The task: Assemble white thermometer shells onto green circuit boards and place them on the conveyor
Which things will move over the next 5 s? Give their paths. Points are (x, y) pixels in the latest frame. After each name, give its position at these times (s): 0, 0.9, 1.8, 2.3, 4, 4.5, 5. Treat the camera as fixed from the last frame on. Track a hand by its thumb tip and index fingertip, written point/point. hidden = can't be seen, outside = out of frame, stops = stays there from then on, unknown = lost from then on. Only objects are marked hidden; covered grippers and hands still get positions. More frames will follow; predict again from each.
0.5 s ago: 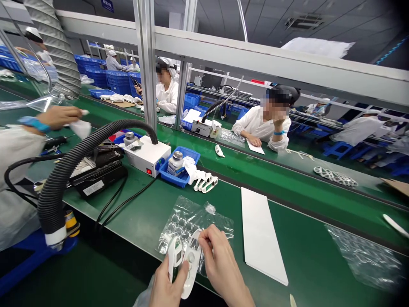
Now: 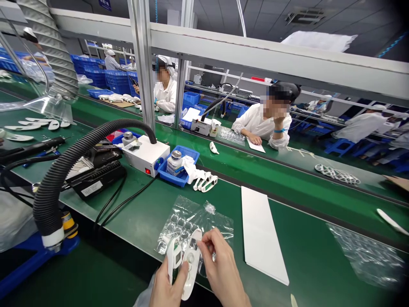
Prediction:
thermometer body with green circuit board: (173, 258) (55, 277) (24, 296) (72, 297) hidden hidden hidden
white thermometer front shell: (191, 263) (131, 271) (48, 284) (115, 287) hidden hidden hidden
left hand: (189, 258)/(187, 249) (43, 262)/(71, 258) (14, 277)/(47, 280) (66, 276)/(94, 272) unknown
right hand: (201, 240)/(204, 251) (129, 261)/(127, 262) (53, 255)/(48, 283) (124, 265)/(109, 278) unknown

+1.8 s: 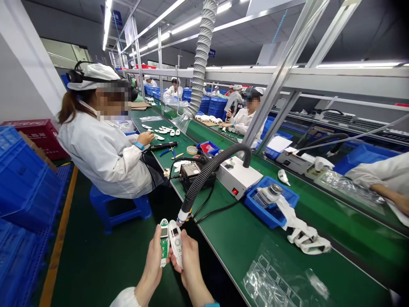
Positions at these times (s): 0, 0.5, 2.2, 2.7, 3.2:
thermometer body with green circuit board: (164, 242) (186, 268) hidden hidden hidden
white thermometer front shell: (176, 245) (218, 291) hidden hidden hidden
left hand: (164, 225)/(172, 239) (186, 248)/(197, 258) unknown
right hand: (182, 226)/(173, 243) (229, 276)/(208, 275) unknown

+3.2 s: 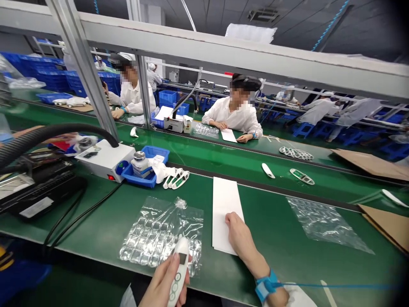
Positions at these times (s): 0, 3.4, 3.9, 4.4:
thermometer body with green circuit board: (180, 180) (180, 180) (185, 184) (175, 204)
right hand: (228, 221)/(225, 225) (194, 178)/(192, 173) (193, 184)/(187, 178) (186, 200)/(182, 194)

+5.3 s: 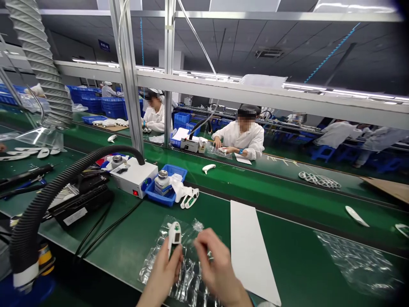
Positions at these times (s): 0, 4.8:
thermometer body with green circuit board: (174, 239) (196, 201)
thermometer body with green circuit board: (403, 230) (237, 193)
white thermometer front shell: (357, 216) (238, 203)
right hand: (200, 238)/(197, 245) (245, 199)/(242, 203)

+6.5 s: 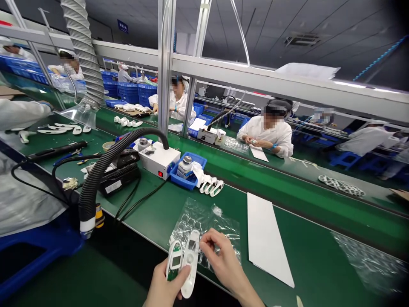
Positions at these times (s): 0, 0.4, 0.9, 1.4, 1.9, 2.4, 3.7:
thermometer body with green circuit board: (174, 260) (178, 261) (166, 264) (82, 264) (58, 278) (55, 276) (133, 277)
white thermometer front shell: (190, 263) (193, 263) (184, 262) (137, 265) (77, 268) (77, 266) (147, 282)
left hand: (194, 262)/(185, 273) (197, 263)/(188, 272) (185, 267)/(181, 271) (75, 249)/(96, 251) (50, 260)/(71, 271) (43, 262)/(71, 269) (141, 264)/(144, 259)
right hand: (202, 240)/(204, 251) (200, 240)/(202, 249) (183, 251)/(187, 252) unknown

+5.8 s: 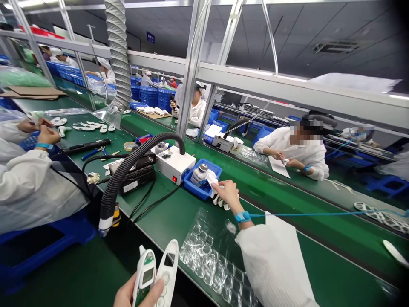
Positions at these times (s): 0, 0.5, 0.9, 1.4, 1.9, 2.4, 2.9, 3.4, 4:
thermometer body with green circuit board: hidden hidden hidden (134, 273) (131, 289) (136, 292) (137, 282) (169, 276) (203, 269)
white thermometer front shell: hidden hidden hidden (151, 285) (150, 299) (156, 303) (157, 294) (190, 289) (230, 283)
white wiping cloth: (213, 180) (208, 172) (202, 171) (158, 265) (189, 259) (183, 290) (205, 252) (214, 178) (214, 178)
right hand: (213, 183)/(218, 187) (207, 162)/(207, 165) (201, 167)/(200, 168) (169, 268)/(155, 280) (184, 251)/(178, 254) (173, 275)/(170, 276) (202, 237)/(201, 235) (223, 187)/(220, 187) (240, 288)/(216, 270)

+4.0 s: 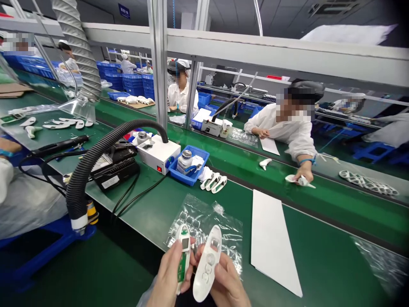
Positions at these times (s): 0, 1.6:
thermometer body with green circuit board: (183, 253) (250, 306)
white thermometer front shell: (208, 263) outside
right hand: (216, 267)/(197, 252) (264, 306)/(246, 287)

